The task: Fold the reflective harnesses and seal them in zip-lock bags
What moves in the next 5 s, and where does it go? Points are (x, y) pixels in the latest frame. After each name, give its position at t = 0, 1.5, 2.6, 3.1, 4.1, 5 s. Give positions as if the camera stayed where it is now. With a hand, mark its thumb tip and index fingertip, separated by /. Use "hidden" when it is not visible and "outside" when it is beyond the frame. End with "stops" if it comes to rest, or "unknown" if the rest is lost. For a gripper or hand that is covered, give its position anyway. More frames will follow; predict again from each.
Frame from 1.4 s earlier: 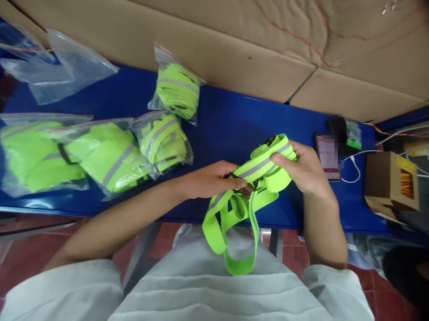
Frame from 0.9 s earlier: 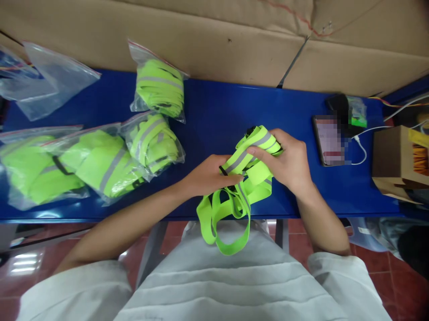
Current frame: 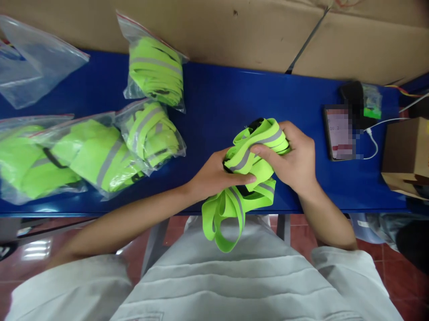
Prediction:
neon green reflective harness: (251, 165) (240, 173) (279, 131) (293, 123) (263, 147) (256, 160)
left hand: (262, 180)/(256, 160) (256, 192)/(257, 186) (248, 166)/(243, 160) (236, 165)/(240, 149) (246, 162)/(246, 144) (260, 183)/(260, 162)
right hand: (249, 146)/(263, 139) (238, 167)/(240, 147) (309, 98)/(295, 105) (353, 78)/(317, 81) (286, 120)/(277, 128) (270, 133)/(264, 134)

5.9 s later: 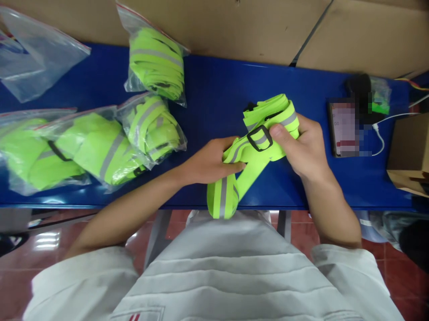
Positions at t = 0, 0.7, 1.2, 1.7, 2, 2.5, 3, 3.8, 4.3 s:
neon green reflective harness: (258, 145) (250, 149) (254, 149) (251, 152) (246, 156) (248, 156) (239, 157) (249, 156) (257, 145)
left hand: (252, 170)/(247, 159) (263, 173)/(255, 128) (257, 181)/(264, 174) (241, 176)/(238, 172) (242, 179)/(241, 176) (240, 179)/(233, 177) (245, 176)/(246, 173) (256, 187)/(258, 167) (254, 166)/(245, 168)
right hand: (266, 125)/(271, 125) (246, 155)/(254, 123) (248, 152)/(259, 122) (258, 137)/(254, 141) (260, 129)/(245, 138) (260, 128)/(249, 125) (236, 170)/(240, 123) (246, 149)/(253, 118) (257, 134)/(261, 119)

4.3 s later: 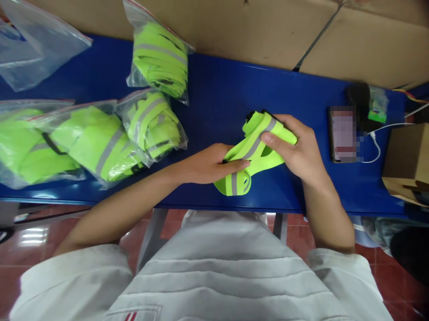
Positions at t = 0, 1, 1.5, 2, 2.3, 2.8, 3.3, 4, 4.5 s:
neon green reflective harness: (258, 147) (254, 151) (250, 152) (249, 163) (253, 153) (246, 145) (249, 148) (251, 145) (249, 137)
left hand: (255, 169)/(245, 169) (252, 168)/(243, 171) (244, 181)/(243, 175) (250, 200)/(254, 195) (248, 191)/(246, 184) (252, 176)/(245, 172) (253, 184)/(248, 182) (255, 170)/(251, 153) (251, 161)/(247, 128)
right hand: (259, 136)/(264, 121) (254, 142)/(253, 126) (265, 131)/(253, 131) (264, 123)/(240, 137) (271, 121)/(246, 133) (262, 144)/(252, 119) (240, 162)/(249, 121) (267, 128)/(243, 131) (272, 126)/(248, 131)

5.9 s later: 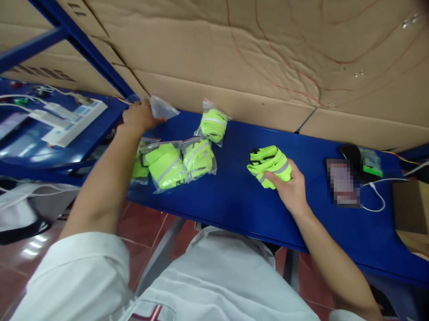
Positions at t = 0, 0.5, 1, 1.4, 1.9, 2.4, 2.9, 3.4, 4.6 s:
neon green reflective harness: (269, 166) (286, 161) (272, 170) (270, 174) (273, 172) (267, 175) (263, 176) (261, 180) (257, 174)
clear zip-lock bag: (158, 109) (244, 148) (246, 158) (239, 160) (237, 159) (236, 162) stops
left hand: (178, 113)/(151, 100) (231, 155)/(236, 131) (249, 172)/(262, 145) (251, 175)/(260, 152) (254, 178)/(261, 150) (256, 187)/(263, 155) (260, 193)/(264, 157) (262, 194)/(265, 158) (255, 189)/(275, 162)
right hand: (265, 172)/(274, 161) (282, 165)/(281, 154) (269, 176)/(271, 166) (265, 179)/(272, 166) (271, 173)/(277, 167) (261, 179)/(269, 171) (260, 175)/(264, 162) (262, 177)/(257, 167) (258, 174)/(266, 162)

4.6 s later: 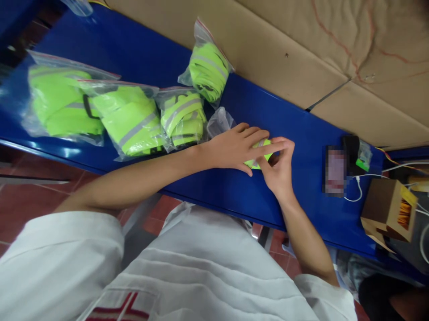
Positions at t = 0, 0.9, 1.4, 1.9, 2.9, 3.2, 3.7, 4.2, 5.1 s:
neon green reflective harness: (258, 154) (250, 157) (228, 148) (228, 162) (248, 177) (247, 177) (246, 175) (247, 175) (244, 178)
clear zip-lock bag: (233, 136) (234, 145) (232, 151) (237, 161) (249, 171) (249, 172) (250, 170) (250, 171) (247, 175)
left hand: (251, 170)/(284, 143) (259, 165)/(302, 149) (274, 173)/(313, 159) (267, 155)/(255, 150) (259, 145)/(253, 145) (257, 142)/(250, 147) (267, 139)/(257, 144) (265, 139)/(258, 144) (262, 149)/(254, 153)
right hand: (259, 154)/(272, 141) (258, 161)/(265, 153) (264, 163)/(256, 157) (285, 154)/(264, 156) (273, 156)/(274, 149) (278, 155)/(276, 153) (287, 142)/(273, 151) (277, 150)/(271, 157) (278, 172)/(278, 176)

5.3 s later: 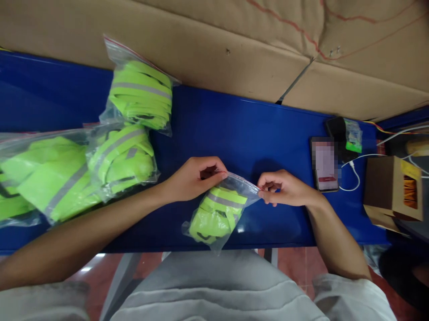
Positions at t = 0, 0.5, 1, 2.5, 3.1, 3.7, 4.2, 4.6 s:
neon green reflective harness: (217, 214) (218, 214) (218, 216) (226, 215) stops
right hand: (258, 197)/(262, 196) (260, 195)/(267, 195) (254, 192)/(261, 192) (255, 189)/(252, 185) (250, 186)/(250, 184) (252, 186)/(252, 186) (251, 187)/(251, 188) (251, 189)/(251, 189)

